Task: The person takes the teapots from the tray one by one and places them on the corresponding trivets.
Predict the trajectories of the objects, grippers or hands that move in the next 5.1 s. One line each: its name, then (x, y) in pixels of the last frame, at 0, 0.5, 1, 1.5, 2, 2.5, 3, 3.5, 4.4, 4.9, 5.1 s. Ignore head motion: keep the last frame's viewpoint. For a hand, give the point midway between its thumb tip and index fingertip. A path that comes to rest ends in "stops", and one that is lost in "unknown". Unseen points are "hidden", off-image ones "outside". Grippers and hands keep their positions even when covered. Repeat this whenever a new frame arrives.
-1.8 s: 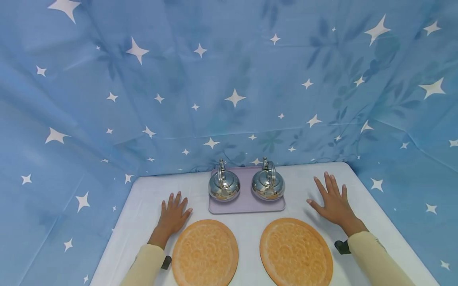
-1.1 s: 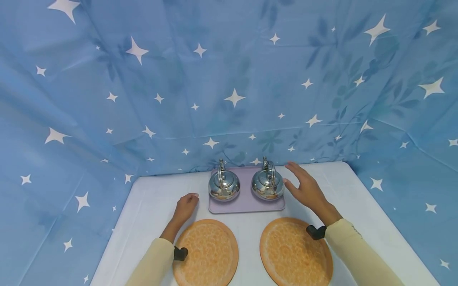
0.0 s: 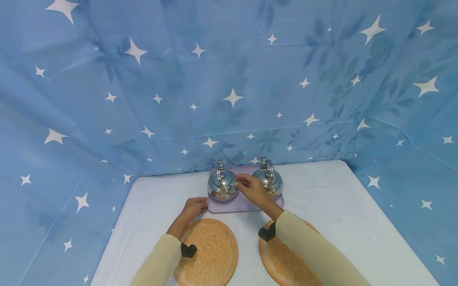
shiny steel teapot: (223, 185) (223, 185) (223, 185) (222, 185) (223, 187) (223, 193) (219, 197) (215, 215) (214, 234) (212, 245) (211, 248)
right hand: (239, 180) (229, 183) (222, 182) (223, 182) (224, 182) (224, 186) (220, 193) (215, 212) (215, 233) (213, 247) (212, 252)

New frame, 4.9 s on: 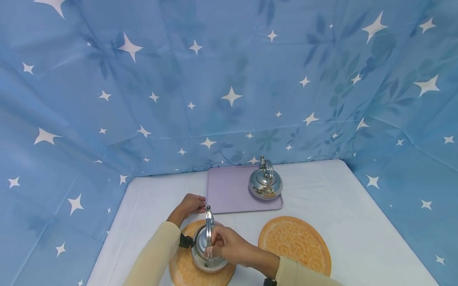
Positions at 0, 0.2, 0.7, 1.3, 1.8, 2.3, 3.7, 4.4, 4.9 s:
shiny steel teapot: (266, 184) (266, 184) (266, 184) (266, 184) (266, 184) (266, 184) (269, 183) (278, 191) (288, 203)
right hand: (212, 250) (211, 256) (210, 259) (225, 233) (254, 197) (279, 170) (277, 172) (290, 180) (303, 193)

